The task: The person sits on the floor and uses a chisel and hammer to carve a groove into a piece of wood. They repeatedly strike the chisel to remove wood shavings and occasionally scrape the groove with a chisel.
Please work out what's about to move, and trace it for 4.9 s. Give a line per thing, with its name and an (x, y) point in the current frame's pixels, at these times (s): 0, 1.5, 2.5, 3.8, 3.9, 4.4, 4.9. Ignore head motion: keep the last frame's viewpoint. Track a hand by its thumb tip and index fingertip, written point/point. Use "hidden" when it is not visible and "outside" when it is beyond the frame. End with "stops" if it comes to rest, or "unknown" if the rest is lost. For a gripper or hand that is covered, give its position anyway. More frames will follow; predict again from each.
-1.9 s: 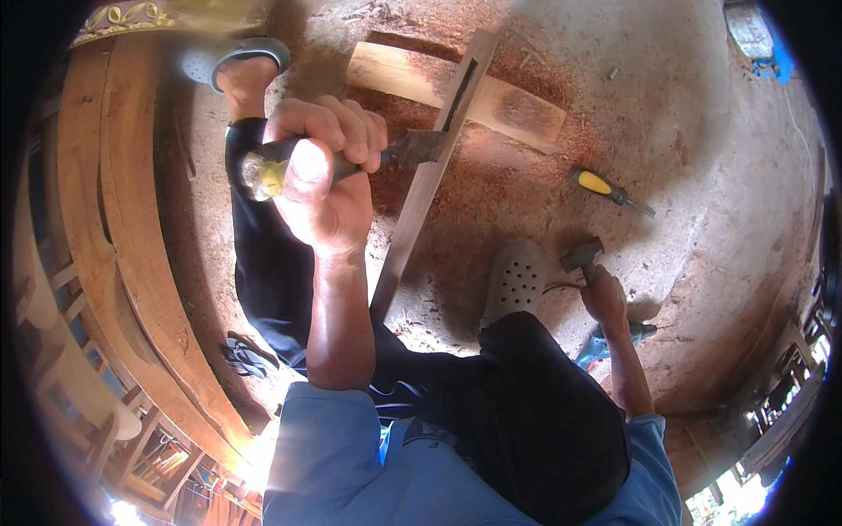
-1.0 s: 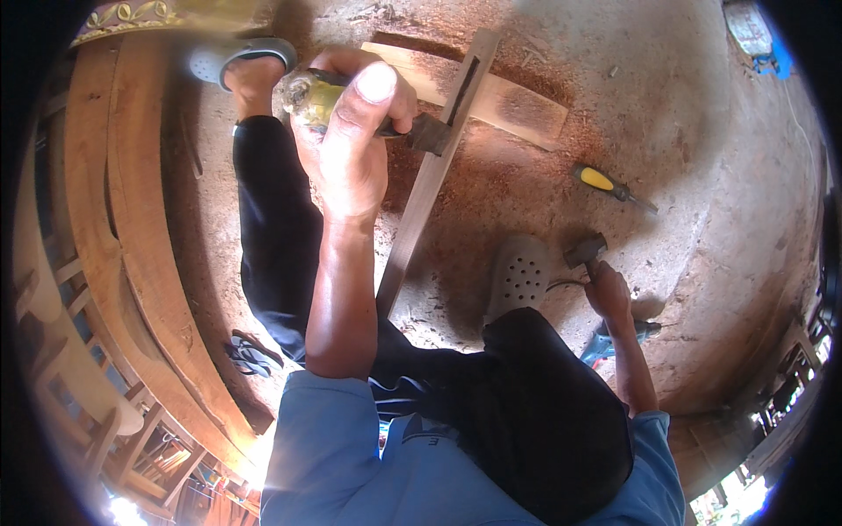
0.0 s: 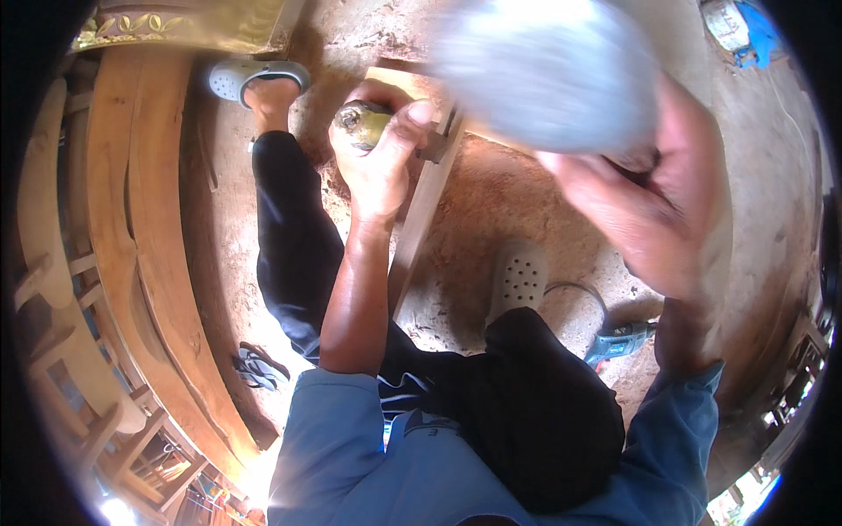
wide chisel with yellow-black handle: (392, 133) hidden (451, 115) (343, 136) (348, 134) (355, 132) (362, 127)
short steel sledge hammer: (566, 92) (376, 71) (577, 248) stops
left hand: (422, 111)/(410, 109) (455, 119)/(445, 108) (480, 129)/(464, 132) (368, 110)/(366, 119) (375, 108)/(372, 119) (388, 105)/(380, 117) (417, 115)/(398, 117)
right hand: (555, 147)/(552, 69) (448, 136)/(463, 98) (587, 276)/(591, 265) stops

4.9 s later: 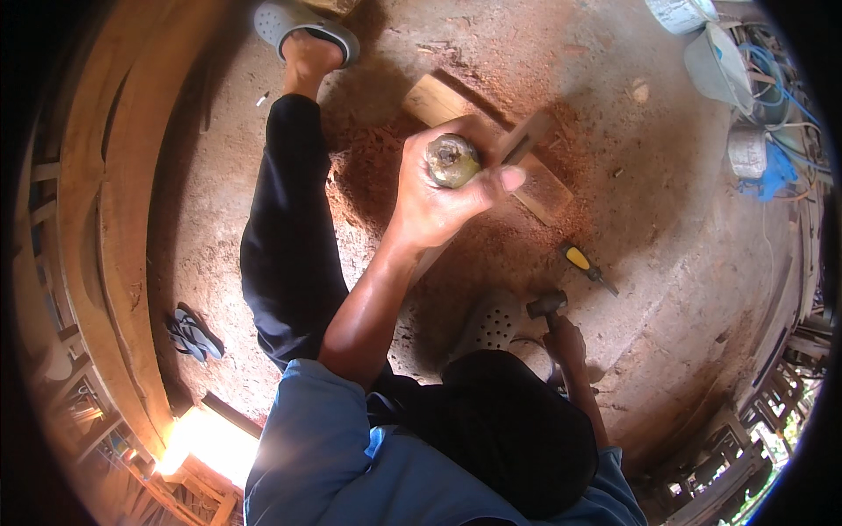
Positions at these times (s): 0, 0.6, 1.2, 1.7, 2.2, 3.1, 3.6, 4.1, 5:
wide chisel with yellow-black handle: (454, 163) (462, 152) (467, 139) hidden hidden hidden hidden (487, 141) (492, 146)
short steel sledge hammer: (549, 310) (560, 295) (632, 130) (489, 131) (491, 176) (524, 199) (511, 183) (544, 305) (539, 312)
left hand: (520, 183)/(494, 171) (527, 165)/(500, 165) (525, 153)/(501, 158) (532, 174)/(514, 118) (518, 182)/(518, 157) (515, 179)/(512, 142) (507, 186)/(509, 164) (526, 147)/(513, 156) (494, 87)/(468, 100)
right hand: (550, 335)/(558, 327) (557, 322)/(566, 315) (601, 191)/(605, 163) (557, 186)/(549, 148) (539, 228)/(549, 199) (546, 240)/(561, 209) (540, 234)/(559, 201) (542, 329)/(548, 320) (542, 334)/(544, 328)

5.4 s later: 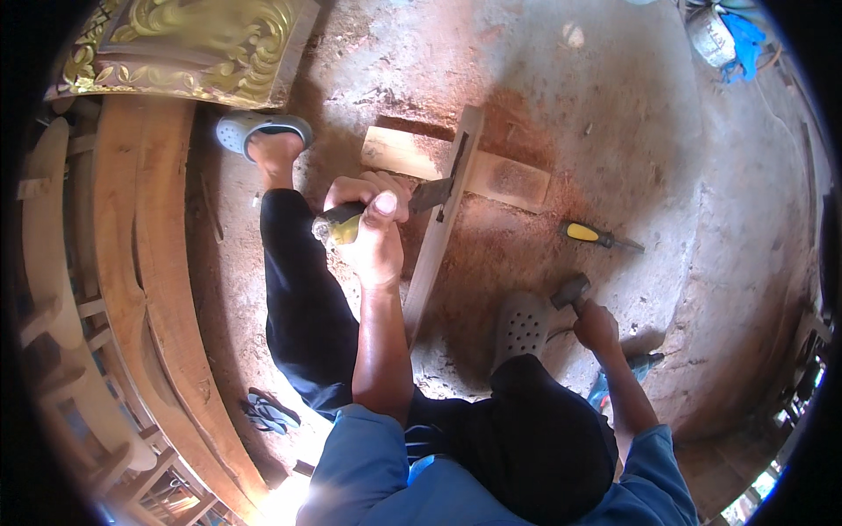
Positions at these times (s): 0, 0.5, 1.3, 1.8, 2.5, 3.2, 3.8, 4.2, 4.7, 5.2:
wide chisel with yellow-black handle: (387, 210) (391, 209) (399, 171) (393, 160) (394, 158) (402, 157) (414, 189) (422, 209) (325, 203) (404, 157)
short steel sledge hammer: (574, 297) (573, 297) (523, 114) (285, 95) (269, 79) (393, 150) (442, 167) (526, 166) (567, 292) (567, 293)
left hand: (389, 199)/(375, 203) (398, 203)/(380, 204) (421, 129)/(409, 137) (423, 124)/(414, 124) (430, 130)/(419, 125) (428, 144)/(416, 129) (457, 145)/(447, 124) (464, 185)/(453, 186) (290, 187)/(301, 215) (403, 133)/(382, 138)
right hand: (582, 320)/(587, 312) (584, 320)/(588, 313) (550, 193)/(550, 137) (508, 184)/(492, 115) (495, 166)/(489, 117) (437, 176)/(451, 151) (492, 188)/(495, 164) (550, 237)/(552, 188) (578, 317)/(583, 305) (574, 318)/(582, 305)

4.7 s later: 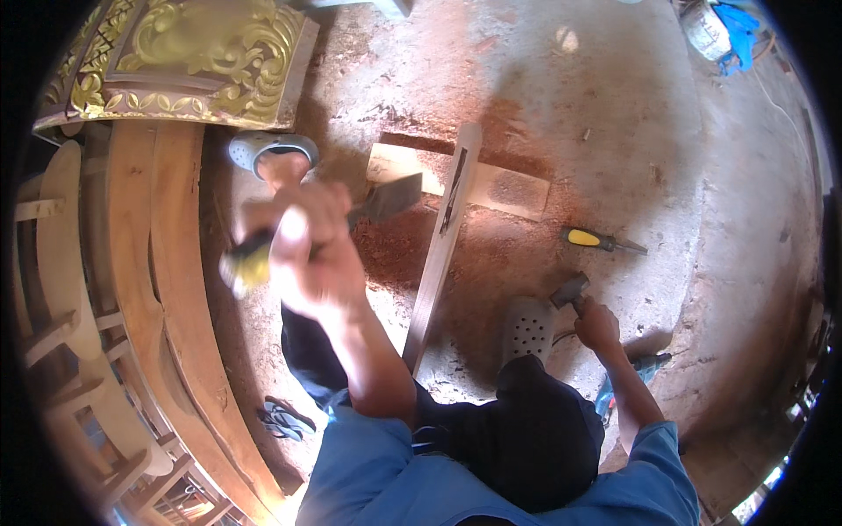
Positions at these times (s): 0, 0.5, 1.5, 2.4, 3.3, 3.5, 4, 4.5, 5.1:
wide chisel with yellow-black handle: (329, 229) (400, 180) (414, 143) (414, 133) (420, 115) (437, 121) (440, 138) (433, 221) (319, 200)
short steel sledge hammer: (572, 296) (573, 297) (572, 297) (592, 100) (409, 87) (404, 76) (435, 111) (575, 280) (575, 291)
left hand: (298, 217)/(308, 239) (397, 158)/(380, 163) (429, 103)/(415, 112) (447, 92)/(434, 101) (462, 110)/(448, 106) (475, 112)/(464, 104) (471, 125)/(461, 104) (474, 200)/(457, 206) (319, 186)/(324, 191)
right hand: (584, 320)/(589, 308) (580, 321)/(587, 308) (581, 321)/(588, 308) (577, 156)/(584, 126) (471, 128)/(476, 103) (471, 123)/(476, 98) (488, 164)/(494, 141) (581, 306)/(590, 296) (587, 316)/(592, 305)

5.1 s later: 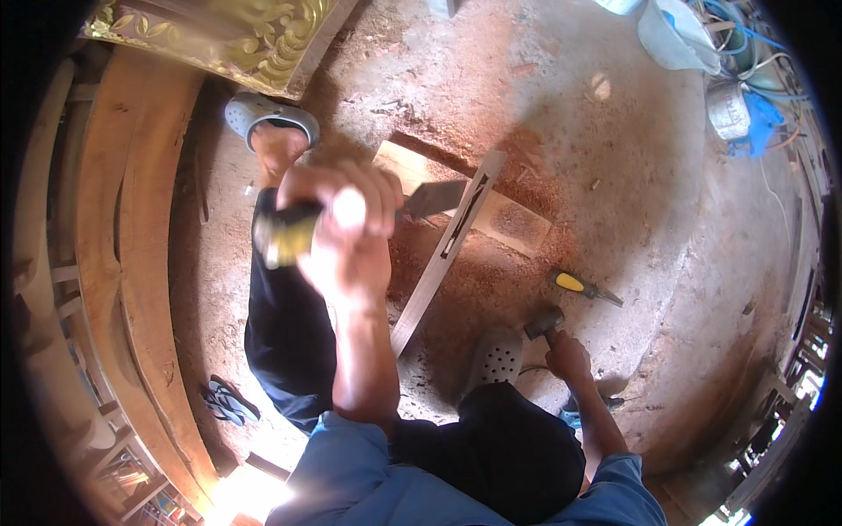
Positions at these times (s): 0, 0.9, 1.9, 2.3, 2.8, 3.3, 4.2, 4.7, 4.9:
wide chisel with yellow-black handle: (362, 217) (442, 173) (470, 129) (496, 140) (455, 231) (535, 98) (435, 149) (466, 138) (478, 135)
short steel sledge hammer: (546, 327) (549, 313) outside (600, 71) (561, 263) (539, 328) (545, 330) (682, 147) (561, 113)
left hand: (369, 202)/(365, 206) (475, 149)/(454, 153) (510, 131)/(507, 127) (539, 155)/(525, 152) (501, 218)/(491, 211) (558, 124)/(538, 127) (493, 152)/(468, 156) (520, 138)/(493, 145) (531, 155)/(514, 131)
right hand: (554, 353)/(560, 343) (553, 339)/(560, 329) (550, 121)/(551, 29) (591, 161)/(596, 126) (554, 295)/(562, 287) (541, 354)/(551, 346) (550, 353)/(556, 343) (619, 189)/(639, 174) (563, 177)/(567, 152)

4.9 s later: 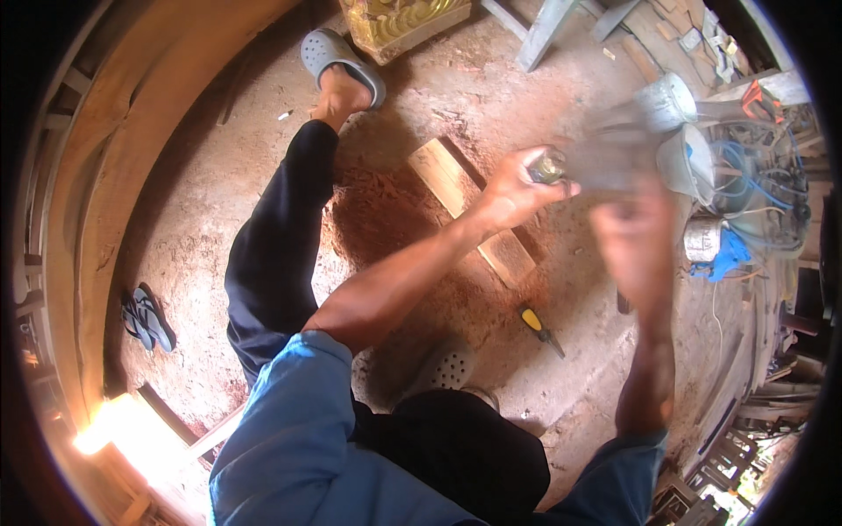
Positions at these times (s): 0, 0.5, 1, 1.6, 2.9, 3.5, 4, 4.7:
wide chisel with yellow-black handle: (546, 167) (560, 134) (577, 89) (553, 158) (564, 182) (501, 239) (608, 99) (563, 156)
short steel sledge hammer: (618, 178) (557, 205) (618, 312) (614, 288) (629, 186) (570, 259) (501, 366) (502, 368)
left hand: (578, 197)/(569, 177) (568, 219)/(567, 190) (618, 138)/(585, 126) (583, 180)/(576, 149) (585, 207)/(582, 191) (525, 258)/(518, 242) (633, 144)/(609, 127) (592, 181)/(577, 165)
right hand: (603, 215)/(610, 201) (574, 232)/(575, 216) (594, 324)/(600, 325) (587, 304)/(596, 302) (613, 217)/(613, 210) (553, 286)/(557, 278) (495, 387)/(505, 380) (500, 387)/(504, 382)

